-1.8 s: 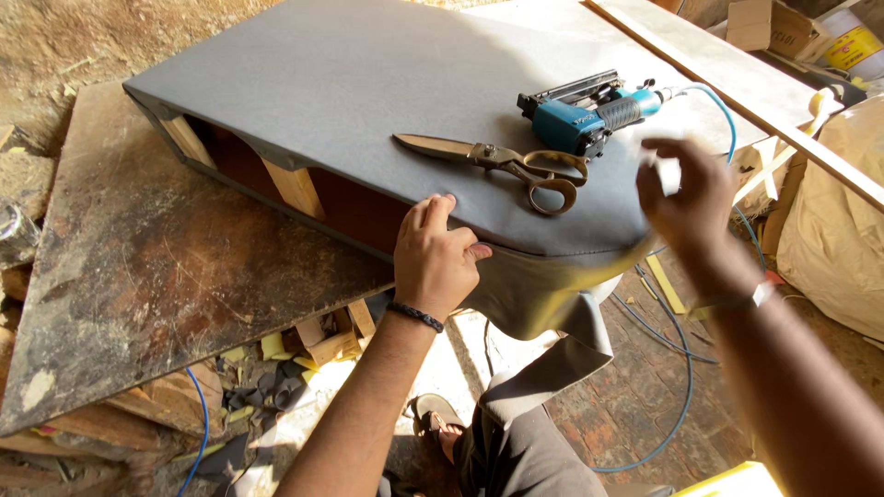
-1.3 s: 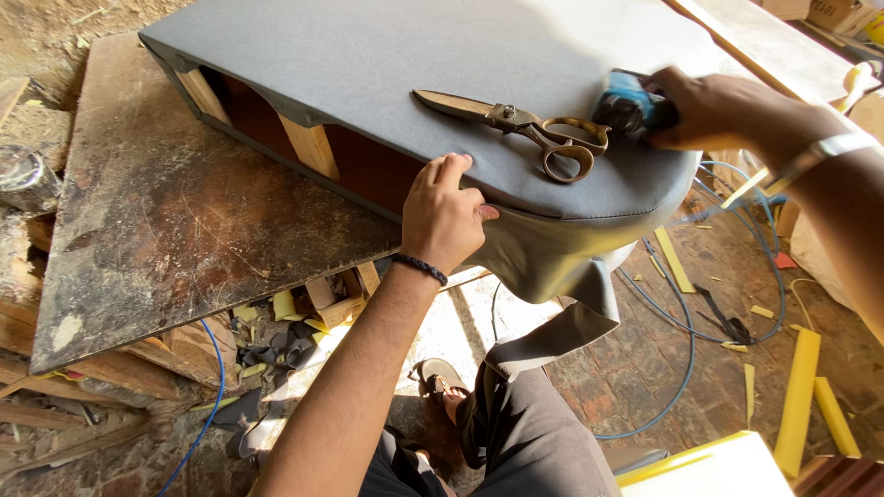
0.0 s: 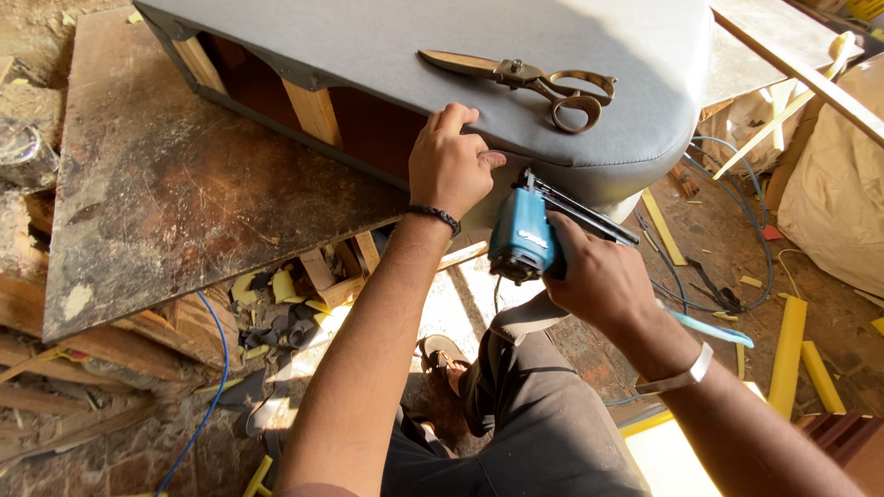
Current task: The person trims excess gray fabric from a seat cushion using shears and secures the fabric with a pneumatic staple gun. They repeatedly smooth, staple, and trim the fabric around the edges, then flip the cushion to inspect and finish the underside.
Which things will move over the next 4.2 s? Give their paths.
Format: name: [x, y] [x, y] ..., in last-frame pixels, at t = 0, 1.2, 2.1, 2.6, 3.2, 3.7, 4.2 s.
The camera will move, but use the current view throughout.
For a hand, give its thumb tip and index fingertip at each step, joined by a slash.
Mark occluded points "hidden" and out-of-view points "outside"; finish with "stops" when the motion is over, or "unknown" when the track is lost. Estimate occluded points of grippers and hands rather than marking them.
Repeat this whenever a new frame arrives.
blue pneumatic staple gun: [546, 232] [616, 311] [623, 308] [581, 277] [586, 274] [594, 273] [598, 267]
strip of excess gray fabric: [522, 315] [579, 202] [513, 210] [492, 200] [495, 198] [511, 200] [572, 211]
left hand: [501, 157]/[482, 159] [514, 169]/[573, 146] [541, 253]/[552, 241] [524, 249]/[544, 240] [523, 247]/[543, 239] [504, 229]/[528, 222] [550, 189]/[572, 196]
right hand: [554, 272]/[555, 218] [589, 348]/[604, 334] [589, 348]/[603, 341] [554, 312]/[558, 303] [561, 304]/[568, 298] [565, 306]/[570, 301] [575, 306]/[578, 295]

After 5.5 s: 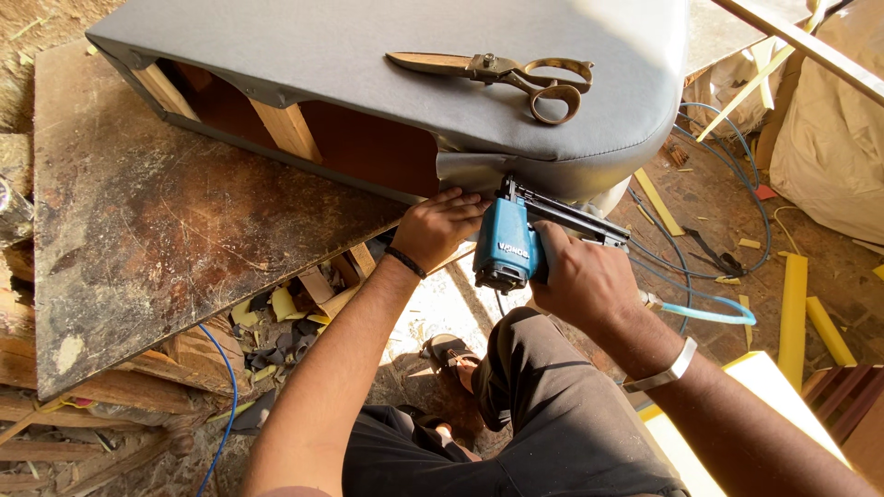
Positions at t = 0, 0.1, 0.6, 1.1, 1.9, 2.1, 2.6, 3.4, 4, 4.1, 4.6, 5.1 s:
large brass-handled shears: [495, 70] [495, 70] [495, 70] [495, 70] [495, 70] [370, 96] [378, 98] [584, 292] [565, 281] [561, 280] [542, 289] [541, 293]
blue pneumatic staple gun: [532, 237] [539, 242] [535, 231] [649, 162] [548, 103] stops
strip of excess gray fabric: [470, 173] [471, 174] [469, 172] [491, 209] [382, 259] [378, 260] [378, 257] [383, 270] stops
left hand: [482, 216]/[494, 213] [481, 215]/[497, 213] [482, 211]/[492, 215] [465, 237]/[472, 232] [402, 301]/[395, 291] [421, 282]/[425, 276] [428, 270]/[431, 269] [428, 286]/[433, 281] [433, 287]/[435, 283] [433, 287]/[436, 285] [436, 292]/[440, 290] [437, 292]/[441, 290]
right hand: [546, 275]/[543, 226] [557, 278]/[546, 222] [554, 264]/[547, 212] [645, 196]/[644, 123] [401, 114]/[404, 92] [394, 119]/[391, 103] [400, 140]/[389, 97] [628, 339]/[654, 323] [593, 329]/[629, 320] [592, 329]/[626, 321] [564, 337]/[617, 339] [557, 344]/[609, 350]

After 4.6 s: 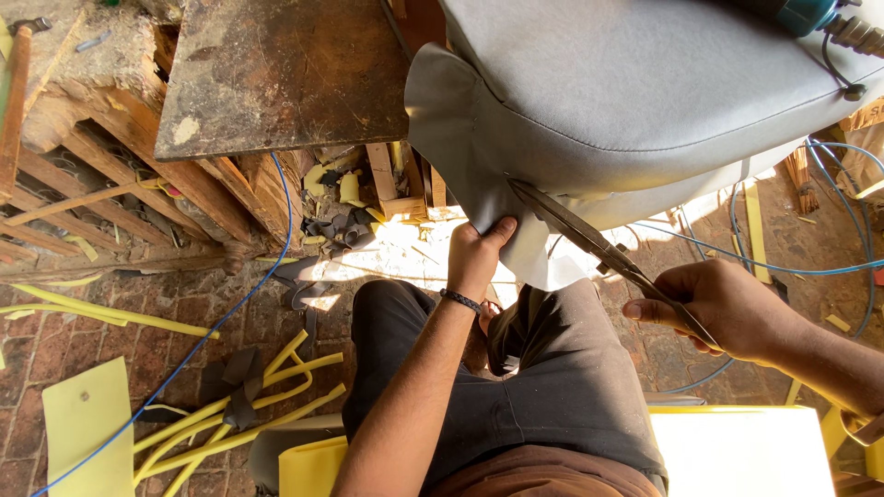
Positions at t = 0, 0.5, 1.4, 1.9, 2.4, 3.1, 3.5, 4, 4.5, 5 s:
large brass-handled shears: [619, 262] [616, 266] [519, 242] [502, 249] [559, 290] [543, 258] [544, 251] [543, 237] [543, 245] [545, 244]
strip of excess gray fabric: [472, 177] [473, 175] [448, 178] [447, 143] [528, 146] [525, 161] [521, 162] [521, 174] [517, 184] [516, 186]
left hand: [513, 221]/[516, 222] [514, 221]/[517, 223] [433, 212]/[436, 224] [482, 93]/[443, 39] [563, 167]/[513, 138] [517, 159]/[499, 152] [515, 169]/[494, 171] [512, 181]/[495, 177] [498, 180]/[487, 173] [486, 154]/[490, 179]
right hand: [628, 311]/[683, 336] [618, 314]/[670, 342] [521, 295]/[529, 313] [504, 299]/[510, 310] [548, 343]/[563, 347] [521, 300]/[530, 310] [523, 294]/[534, 302] [519, 281]/[533, 293] [521, 291]/[532, 303] [528, 296]/[534, 305]

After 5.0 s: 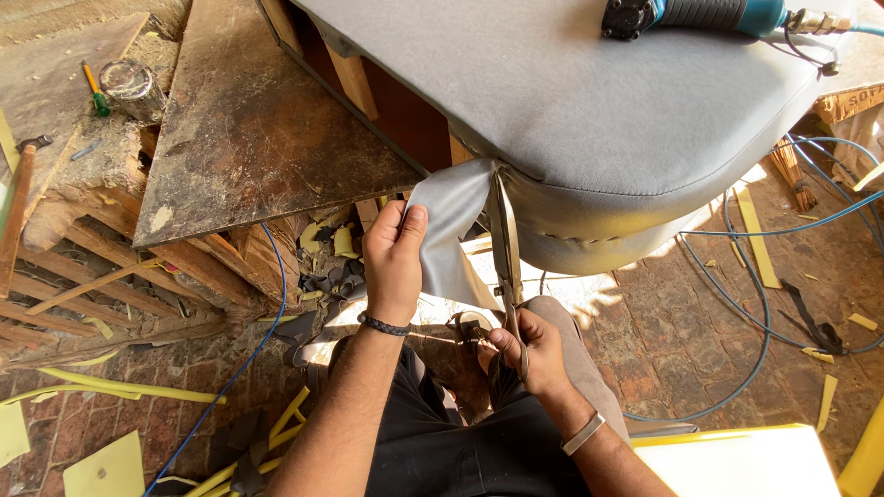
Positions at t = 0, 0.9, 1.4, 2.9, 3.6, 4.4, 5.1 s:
large brass-handled shears: [508, 279] [508, 282] [507, 279] [490, 307] [470, 313] [329, 319] [82, 225]
strip of excess gray fabric: [449, 232] [444, 238] [450, 193] [319, 249] [170, 374] hidden hidden
left hand: [415, 207]/[424, 228] [416, 226]/[423, 247] [415, 149]/[422, 150] [316, 255]/[279, 228] [85, 381]/[16, 397] [352, 324]/[356, 325] [111, 235]/[94, 243]
right hand: [493, 333]/[504, 340] [492, 338]/[498, 348] [495, 332]/[503, 338] [485, 347]/[492, 361] [468, 353]/[480, 364] [390, 341]/[388, 320] [305, 233]/[293, 164]

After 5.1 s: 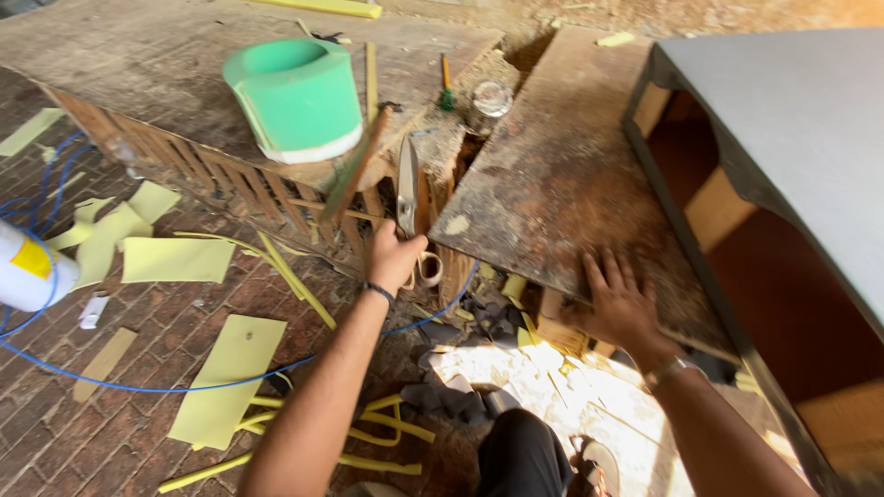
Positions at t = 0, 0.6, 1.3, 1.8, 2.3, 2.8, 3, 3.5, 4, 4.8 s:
gray upholstered seat cushion: [787, 193] [787, 193] [787, 193] [787, 193] [787, 193] outside outside outside outside [808, 277]
large brass-handled shears: [409, 214] [424, 117] [434, 145] [434, 145] [434, 145] [434, 145] [434, 145] [434, 145] [434, 145] hidden
left hand: [424, 235]/[408, 233] [441, 131]/[428, 132] [459, 223]/[446, 198] [498, 441]/[486, 412] outside outside outside [708, 438]/[741, 389] outside [691, 258]/[699, 240]
right hand: [556, 321]/[585, 251] [566, 355]/[599, 271] [557, 353]/[590, 271] [596, 387]/[599, 337] outside outside outside outside outside outside

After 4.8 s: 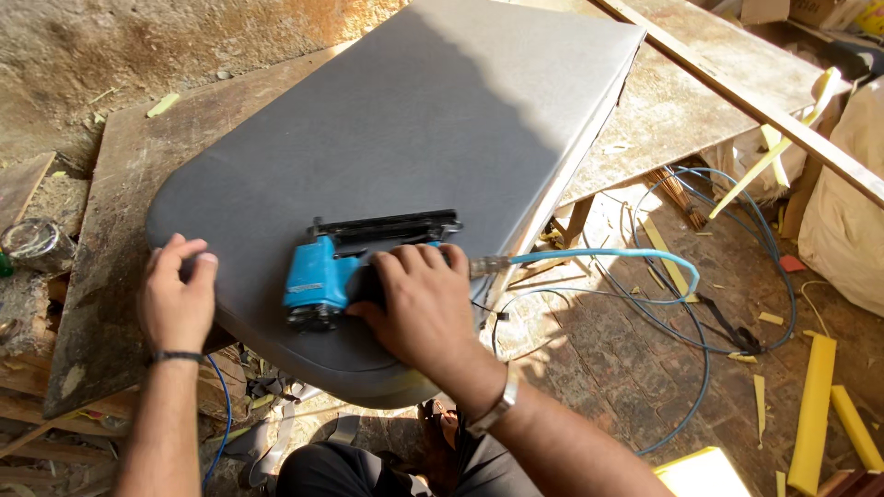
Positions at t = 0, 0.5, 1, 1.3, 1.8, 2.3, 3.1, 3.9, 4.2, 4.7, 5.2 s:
gray upholstered seat cushion: [407, 179] [386, 178] [355, 218] [359, 195] [372, 172] [367, 166] [393, 189] [412, 182] [375, 199] [370, 184] [264, 160]
blue pneumatic staple gun: [362, 269] [494, 301] outside outside outside hidden hidden hidden hidden hidden hidden
left hand: [208, 255]/[203, 240] [282, 317]/[281, 287] [438, 357]/[426, 329] [450, 363]/[415, 336] [275, 339]/[207, 292] [353, 282]/[323, 222] [275, 321]/[267, 315] [326, 350]/[357, 330] [212, 409]/[238, 374] [151, 382]/[174, 345] outside
right hand: [355, 309]/[379, 253] [503, 330]/[522, 292] outside outside [544, 309]/[551, 290] [575, 119]/[600, 93] [405, 425]/[387, 375] [571, 145]/[603, 143] [555, 229]/[591, 239] [550, 242]/[576, 214] [544, 234]/[536, 228]

